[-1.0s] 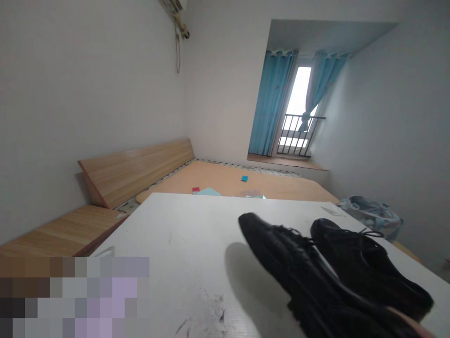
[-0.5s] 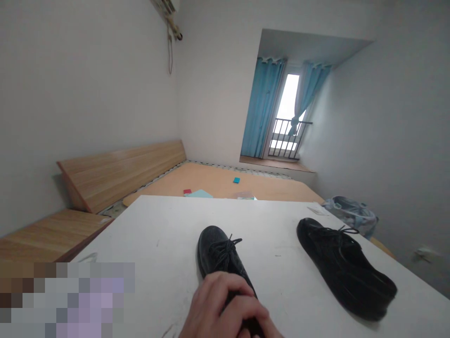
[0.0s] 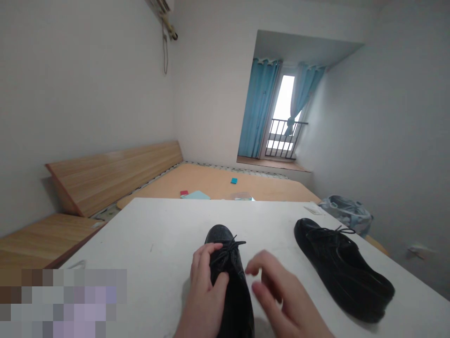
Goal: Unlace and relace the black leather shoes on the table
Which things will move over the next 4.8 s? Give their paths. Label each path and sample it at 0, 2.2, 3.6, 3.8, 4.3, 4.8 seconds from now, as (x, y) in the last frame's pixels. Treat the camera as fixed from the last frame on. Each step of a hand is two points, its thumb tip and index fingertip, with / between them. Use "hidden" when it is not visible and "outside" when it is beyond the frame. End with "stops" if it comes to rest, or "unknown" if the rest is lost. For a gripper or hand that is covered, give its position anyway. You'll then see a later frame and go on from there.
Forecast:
black leather shoe: (231, 282) (228, 283) (226, 271) (225, 269) (226, 267) (225, 262)
black shoelace: (229, 250) (248, 257) (238, 251) (236, 251) (237, 247) (224, 236)
right hand: (243, 282)/(241, 277) (242, 260)/(234, 255) (236, 251)/(235, 244) (235, 249)/(237, 253) (238, 260)/(234, 241) (239, 253)/(239, 258)

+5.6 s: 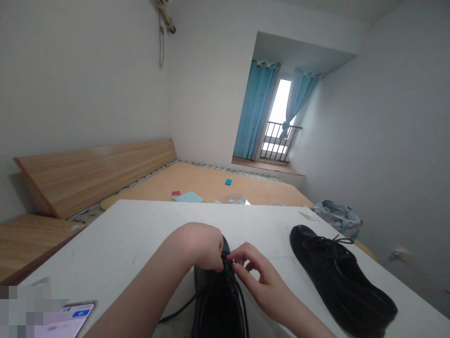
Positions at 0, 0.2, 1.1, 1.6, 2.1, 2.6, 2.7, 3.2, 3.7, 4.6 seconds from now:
black shoelace: (229, 265) (228, 264) (228, 261) (230, 265) (228, 271) (230, 237) (230, 238) (228, 242) (233, 238) (243, 191)
left hand: (218, 267)/(214, 268) (223, 252)/(218, 261) (214, 248)/(218, 252) (211, 257)/(215, 260) (222, 250)/(217, 256) (244, 198)/(217, 211) (246, 199)/(217, 212) (231, 220)/(212, 231) (225, 243)/(221, 250) (263, 184)/(234, 224)
right hand: (234, 265)/(228, 263) (234, 265)/(227, 263) (237, 263)/(233, 261) (225, 240)/(236, 257) (226, 285)/(225, 295) (232, 266)/(235, 263) (233, 264)/(236, 263) (223, 245)/(229, 246) (231, 212)/(242, 230) (228, 253)/(232, 253)

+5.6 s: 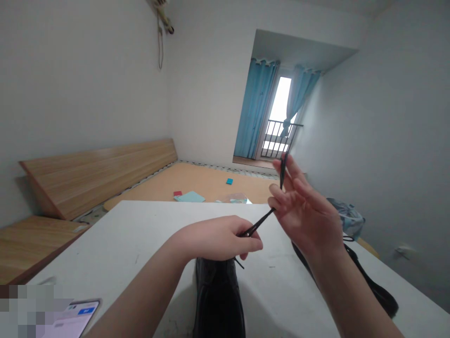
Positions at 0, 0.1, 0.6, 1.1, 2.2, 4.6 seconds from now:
black shoelace: (267, 215) (283, 205) (265, 225) (243, 246) (256, 225) (272, 278)
left hand: (263, 245)/(260, 250) (258, 239)/(249, 251) (234, 234)/(233, 248) (230, 233)/(230, 245) (249, 199)/(251, 205) (222, 266)/(225, 277)
right hand: (292, 179)/(281, 151) (307, 177)/(305, 145) (263, 196)/(256, 182) (231, 248)/(234, 250) (248, 201)/(244, 215) (273, 217)/(284, 224)

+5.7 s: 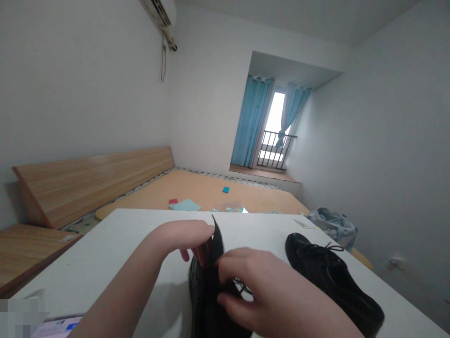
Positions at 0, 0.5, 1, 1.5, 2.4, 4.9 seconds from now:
black shoelace: (241, 286) (241, 286) (241, 286) (243, 281) (228, 255) hidden
black insole: (215, 272) (216, 276) (221, 277) (226, 286) hidden hidden
left hand: (215, 239)/(215, 254) (221, 248)/(203, 268) (204, 259)/(198, 259) (210, 276)/(211, 278) unknown
right hand: (229, 294)/(229, 295) (226, 326)/(219, 304) (236, 308)/(215, 289) (250, 301)/(245, 283) (220, 246)/(217, 245) unknown

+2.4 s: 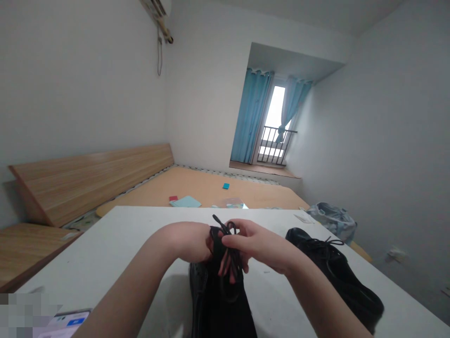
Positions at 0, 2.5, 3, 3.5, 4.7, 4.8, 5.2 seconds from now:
black leather shoe: (335, 275) (335, 275) (335, 275) (335, 275) (210, 309) (210, 308) (216, 303)
black shoelace: (229, 252) hidden hidden (138, 204) stops
black shoelace: (328, 244) (328, 244) (328, 244) (328, 244) (228, 261) (229, 261) (224, 266)

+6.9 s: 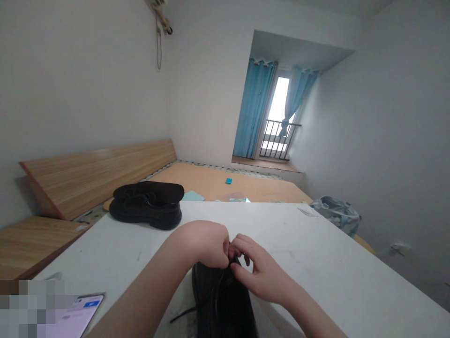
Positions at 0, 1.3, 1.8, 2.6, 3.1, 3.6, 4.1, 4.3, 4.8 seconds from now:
black leather shoe: (223, 295) (221, 301) (222, 295) (225, 292) (230, 291) (233, 291) (231, 291) (231, 291) (232, 295)
black shoelace: (229, 263) (236, 260) (233, 262) (241, 246) (242, 227) (248, 220) (234, 280) (225, 271) (246, 253)
left hand: (221, 264)/(219, 268) (227, 263)/(222, 258) (226, 259)/(221, 264) (258, 224)/(247, 238) (234, 225)/(238, 236) (258, 205)/(245, 228) (254, 199)/(251, 246) (226, 242)/(219, 249) (254, 226)/(240, 244)
right hand: (238, 270)/(231, 264) (232, 241)/(232, 252) (230, 254)/(230, 257) (240, 238)/(239, 255) (260, 221)/(252, 237) (251, 226)/(244, 244) (249, 229)/(239, 246) (235, 239)/(229, 245) (240, 248)/(240, 258)

